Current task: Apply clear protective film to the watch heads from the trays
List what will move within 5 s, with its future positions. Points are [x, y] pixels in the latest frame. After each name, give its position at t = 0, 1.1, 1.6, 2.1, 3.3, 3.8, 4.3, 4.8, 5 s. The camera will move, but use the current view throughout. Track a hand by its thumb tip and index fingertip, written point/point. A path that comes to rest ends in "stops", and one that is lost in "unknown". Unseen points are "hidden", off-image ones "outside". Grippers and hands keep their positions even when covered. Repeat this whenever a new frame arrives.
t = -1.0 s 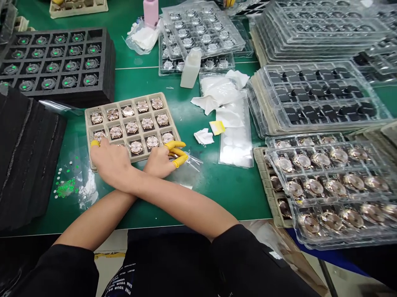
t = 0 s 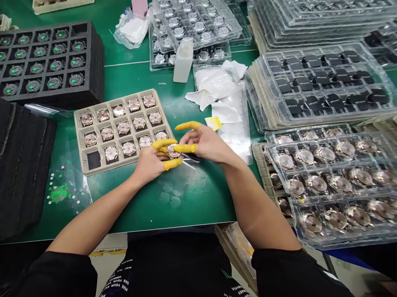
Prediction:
small white wiping cloth: hidden [177, 154] [188, 135] stops
clear protective film sheet: [189, 161] hidden [186, 149] hidden hidden hidden [187, 155] [188, 162] [188, 161]
right hand: [175, 146]/[179, 130] [173, 151]/[172, 150] [185, 142]/[181, 135] [187, 151]/[183, 151] [185, 150]/[182, 149] [189, 151]/[187, 152] [188, 140]/[192, 147] [175, 152]/[178, 150] [176, 151]/[177, 151]

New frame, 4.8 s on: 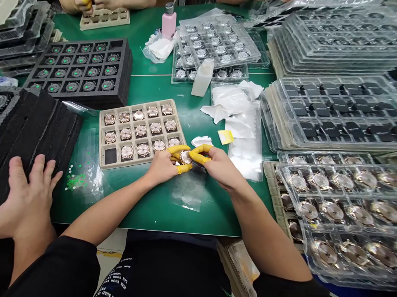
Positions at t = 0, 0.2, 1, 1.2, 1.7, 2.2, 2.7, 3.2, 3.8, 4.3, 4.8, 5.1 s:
rose gold watch head: [185, 157] [185, 157] [185, 158] [185, 158] [187, 157] [185, 156] [184, 155] [186, 155] [132, 144] [111, 155] stops
small yellow pad: [226, 137] [226, 137] [226, 137] [226, 137] [222, 138] [199, 151] [194, 156] [208, 149] [205, 152] [205, 152] hidden hidden
right hand: [188, 157]/[190, 156] [188, 156]/[189, 156] [189, 155]/[189, 157] [190, 154]/[190, 153] [223, 145]/[226, 139] [201, 156]/[205, 155] [194, 161]/[194, 157] [211, 145]/[214, 141] [137, 144]/[135, 139] [152, 121]/[152, 120] [174, 125]/[176, 124] [175, 127]/[175, 122]

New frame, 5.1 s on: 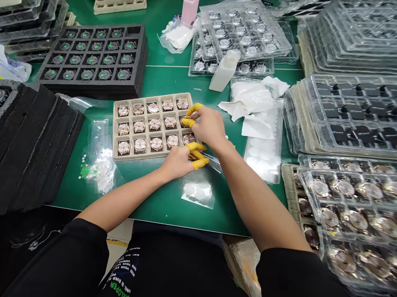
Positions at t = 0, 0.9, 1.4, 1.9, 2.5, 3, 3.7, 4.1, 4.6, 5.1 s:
rose gold watch head: [185, 121] [201, 153] [196, 152] [194, 155] [201, 150] [201, 149] [203, 154] stops
small white wiping cloth: hidden [218, 137] [201, 151] [199, 152] [236, 120] stops
clear protective film sheet: [213, 163] [212, 161] hidden hidden [213, 151] [215, 159] [213, 169] [212, 169] [211, 169] [214, 167]
left hand: [205, 163]/[207, 152] [205, 163]/[204, 146] [205, 164]/[205, 147] [205, 165]/[204, 146] [206, 162]/[203, 143] [207, 162]/[203, 142] [206, 167]/[205, 147] stops
right hand: [190, 122]/[191, 116] [215, 137]/[214, 137] [204, 150]/[204, 149] [204, 150]/[202, 150] [215, 150]/[215, 139] [217, 152]/[216, 153] [205, 155]/[205, 154] [205, 155]/[204, 152] [204, 153]/[204, 150] [222, 150]/[234, 143]

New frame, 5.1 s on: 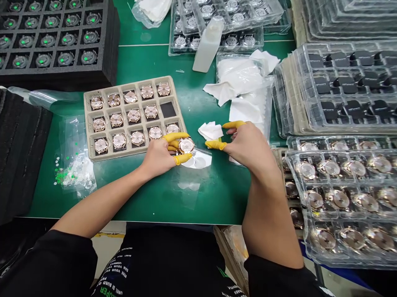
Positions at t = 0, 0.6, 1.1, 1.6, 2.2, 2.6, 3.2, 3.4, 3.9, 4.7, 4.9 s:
rose gold watch head: [186, 145] [186, 146] [184, 145] [185, 146] [192, 132] [166, 108] hidden hidden hidden [167, 108] [167, 108]
rose gold watch head: [151, 112] [151, 112] [151, 112] [151, 112] [151, 112] [151, 112] [151, 112] [151, 112] [149, 112] [185, 144] [184, 141]
small white wiping cloth: [210, 130] [210, 130] [210, 130] [210, 130] [210, 130] [210, 130] [210, 130] [210, 130] [210, 130] [210, 130] [222, 102]
small yellow pad: hidden [211, 138] [199, 142] [196, 141] [207, 132] [215, 125] stops
clear protective film sheet: [199, 159] [199, 159] [195, 161] [195, 164] [199, 159] [197, 153] hidden hidden hidden [201, 157] [200, 150]
left hand: [191, 158]/[189, 138] [190, 158]/[189, 138] [189, 157]/[188, 137] [191, 159]/[189, 139] [194, 158]/[191, 135] [194, 158]/[193, 145] [189, 157]/[191, 150] [186, 156]/[189, 150] [188, 156]/[189, 149] [191, 159]/[188, 137] [189, 154]/[187, 135]
right hand: [208, 139]/[221, 131] [211, 142]/[218, 136] [199, 145]/[198, 145] [197, 146]/[203, 148] [187, 131]/[189, 123] [160, 107]/[162, 106] [159, 111]/[153, 110] [160, 108]/[155, 105] [159, 112]/[152, 108] [181, 150]/[183, 130] [207, 113]/[209, 104]

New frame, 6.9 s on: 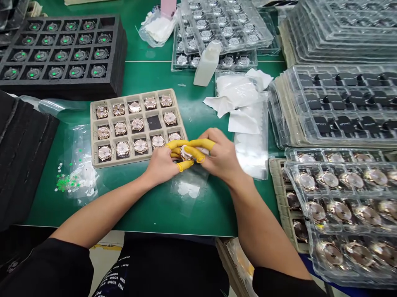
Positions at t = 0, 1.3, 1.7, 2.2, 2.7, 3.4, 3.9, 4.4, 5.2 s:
rose gold watch head: [185, 153] [189, 157] [191, 158] [192, 161] [185, 154] stops
small white wiping cloth: [187, 153] [208, 139] stops
clear protective film sheet: hidden hidden hidden [204, 163] [196, 172] [194, 172] [194, 172] [201, 165] [189, 179]
left hand: [191, 165]/[192, 146] [193, 167]/[193, 149] [194, 169]/[195, 152] [197, 174]/[196, 153] [193, 166]/[191, 146] stops
right hand: [190, 152]/[188, 153] [200, 154]/[197, 151] [201, 155]/[198, 156] [205, 142]/[203, 144] [191, 152]/[191, 154] [191, 150]/[191, 154] [190, 149]/[192, 154] [211, 137]/[212, 136] [185, 153]/[191, 159]

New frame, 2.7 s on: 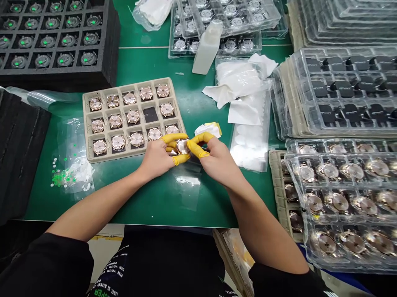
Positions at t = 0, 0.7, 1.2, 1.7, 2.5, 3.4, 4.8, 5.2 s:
rose gold watch head: [182, 147] [183, 147] [183, 147] [184, 147] [182, 147] [191, 132] [150, 115] [150, 115]
rose gold watch head: [133, 117] [133, 117] [133, 117] [133, 117] [133, 117] [133, 117] [185, 147] [185, 146]
clear protective film sheet: [193, 165] [192, 164] [192, 164] [198, 157] [186, 172] [198, 155] stops
right hand: [188, 144]/[189, 147] [188, 143]/[189, 146] [188, 142]/[189, 146] [209, 128]/[210, 127] [182, 145]/[188, 151] [188, 126]/[196, 116] [178, 143]/[183, 134] [191, 135]/[191, 128]

